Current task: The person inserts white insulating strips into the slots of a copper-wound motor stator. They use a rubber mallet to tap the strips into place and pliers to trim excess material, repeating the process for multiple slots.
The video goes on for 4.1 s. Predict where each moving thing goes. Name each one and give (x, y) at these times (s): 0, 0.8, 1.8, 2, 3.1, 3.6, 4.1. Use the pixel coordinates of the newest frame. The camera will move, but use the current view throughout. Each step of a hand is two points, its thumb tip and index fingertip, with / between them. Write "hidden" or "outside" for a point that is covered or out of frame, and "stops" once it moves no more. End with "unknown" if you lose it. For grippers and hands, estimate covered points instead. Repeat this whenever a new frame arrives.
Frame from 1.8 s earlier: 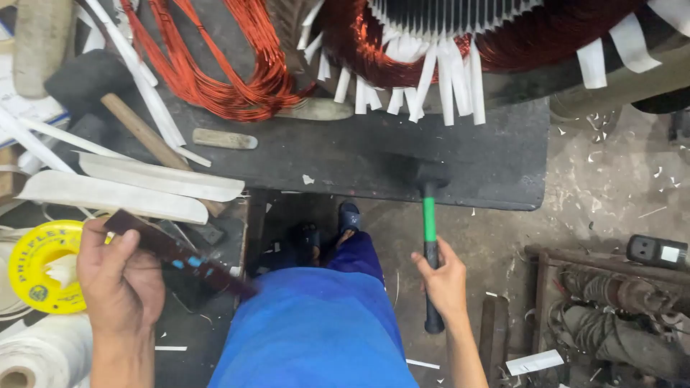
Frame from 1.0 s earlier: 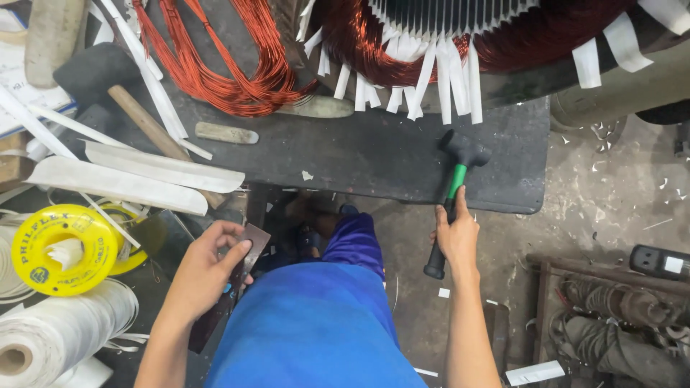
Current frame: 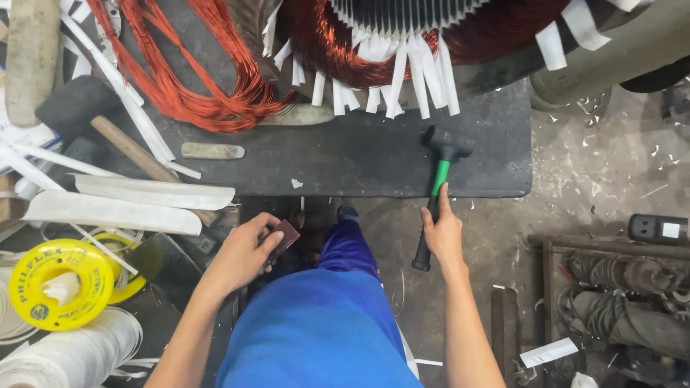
dark red flat plate: (278, 242) (350, 157) (373, 156) (376, 161) (417, 173) (396, 198) (408, 229)
long white insulating strip: hidden hidden hidden (335, 223) (127, 186) hidden hidden
left hand: (277, 235)/(281, 229) (327, 145)/(324, 143) (306, 220)/(305, 222) (319, 239)/(316, 236) (372, 257)/(366, 258) (377, 274)/(375, 268) (369, 284)/(364, 281)
right hand: (424, 211)/(444, 187) (360, 183)/(359, 178) (378, 190)/(390, 166) (382, 196)/(392, 174) (430, 212)/(434, 202) (424, 225)/(424, 217) (433, 216)/(433, 218)

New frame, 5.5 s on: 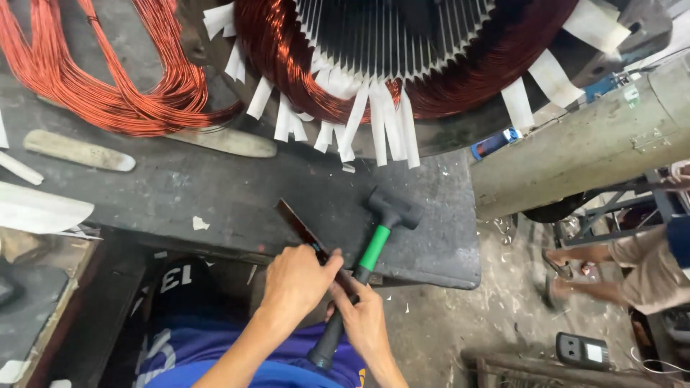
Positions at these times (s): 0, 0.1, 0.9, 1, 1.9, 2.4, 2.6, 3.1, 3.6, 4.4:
green-handled rubber mallet: (370, 260) (374, 257) (528, 192) (463, 89) (436, 62) (436, 70) (440, 61) (454, 48) (435, 31) (443, 60)
dark red flat plate: (315, 245) (316, 247) (390, 60) (393, 67) (408, 71) (407, 74) (403, 71) (400, 93) (405, 67) (406, 75)
left hand: (337, 253)/(313, 275) (321, 254)/(315, 276) (383, 114)/(394, 102) (400, 112)/(405, 102) (404, 114)/(408, 107) (403, 106)/(411, 108) (399, 108)/(407, 109) (391, 154)/(393, 135) (406, 117)/(412, 109) (417, 127)/(408, 114)
right hand: (329, 282)/(322, 279) (334, 289)/(351, 252) (506, 242)/(536, 165) (458, 141)/(467, 71) (443, 112)/(438, 50) (446, 116)/(443, 63) (453, 96)/(447, 50) (471, 88)/(465, 33) (452, 72)/(444, 15) (460, 109)/(456, 48)

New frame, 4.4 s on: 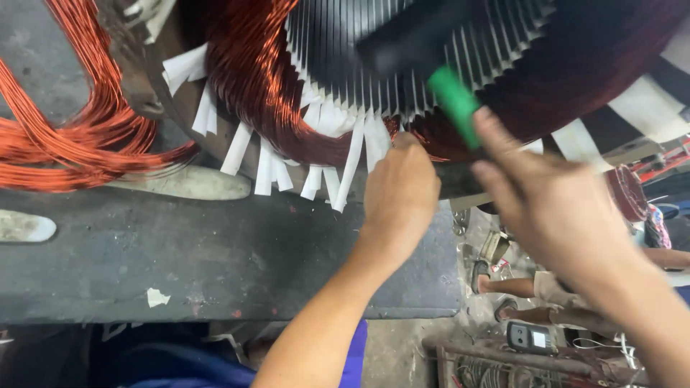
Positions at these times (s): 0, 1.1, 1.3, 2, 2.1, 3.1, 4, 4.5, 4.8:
green-handled rubber mallet: (464, 116) (442, 284) (441, 295) (401, 288) (396, 290) (402, 281) stops
dark red flat plate: (405, 111) (292, 301) (281, 263) (266, 270) (262, 270) (263, 250) stops
left hand: (419, 174)/(409, 158) (273, 320)/(263, 327) (252, 273)/(230, 272) (208, 304)/(200, 299) (201, 300)/(196, 290) (199, 286)/(199, 258) outside outside (125, 230)/(122, 218)

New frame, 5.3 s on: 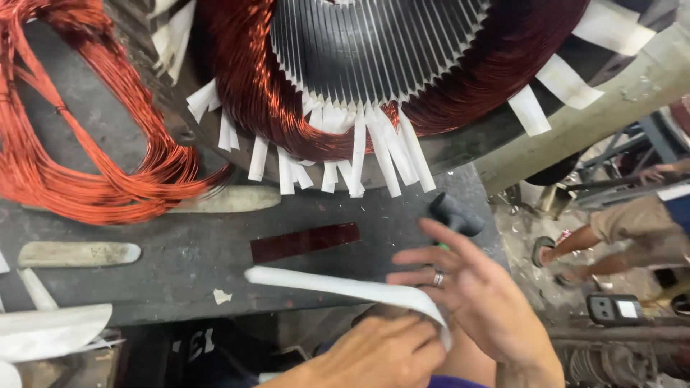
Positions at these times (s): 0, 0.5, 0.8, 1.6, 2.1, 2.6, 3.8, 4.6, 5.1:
long white insulating strip: (361, 289) (397, 274) (365, 288) (362, 238) (348, 228) (348, 233) (445, 171) (454, 177) (451, 180)
left hand: (424, 362)/(437, 341) (389, 294)/(381, 291) (364, 261)/(358, 282) (356, 272)/(346, 275) (343, 242)/(348, 245) (342, 235)/(338, 253) (350, 256)/(351, 264) stops
right hand: (453, 283)/(415, 230) (401, 295)/(398, 263) (368, 271)/(373, 238) (345, 231)/(348, 206) (354, 250)/(354, 227) (349, 247)/(351, 233) (432, 165)/(440, 164) (443, 173)/(452, 173) (436, 175)/(445, 174)

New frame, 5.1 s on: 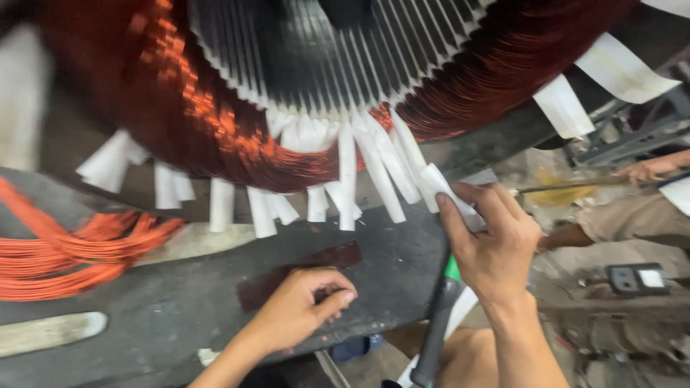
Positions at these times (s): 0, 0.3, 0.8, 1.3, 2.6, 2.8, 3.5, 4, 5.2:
long white insulating strip: (466, 213) (462, 211) (464, 213) (462, 213) (455, 209) (455, 211) (433, 144) (416, 127) (414, 130)
right hand: (445, 195)/(455, 193) (443, 195)/(455, 194) (442, 196)/(453, 194) (439, 197)/(451, 194) (434, 197)/(445, 193) (434, 197)/(446, 193) (419, 133)/(427, 117) (414, 122)/(422, 114) (404, 110)/(418, 111)

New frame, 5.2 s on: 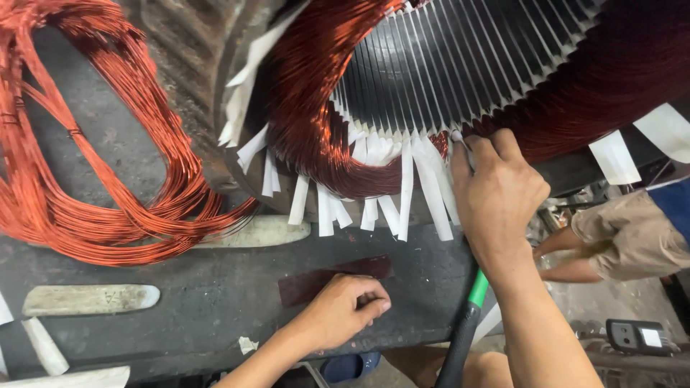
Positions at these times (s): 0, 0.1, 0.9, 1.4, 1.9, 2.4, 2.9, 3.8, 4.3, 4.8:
long white insulating strip: (467, 158) (468, 158) (475, 162) (468, 163) (471, 166) (462, 143) (460, 145) (457, 141) (456, 135) (456, 129)
right hand: (461, 139)/(472, 142) (463, 138)/(472, 142) (460, 155)/(482, 136) (458, 152)/(471, 146) (463, 157)/(473, 155) (461, 150)/(469, 148) (462, 152)/(467, 156) (462, 143)/(467, 159) (457, 139)/(464, 151) (456, 139)/(461, 142)

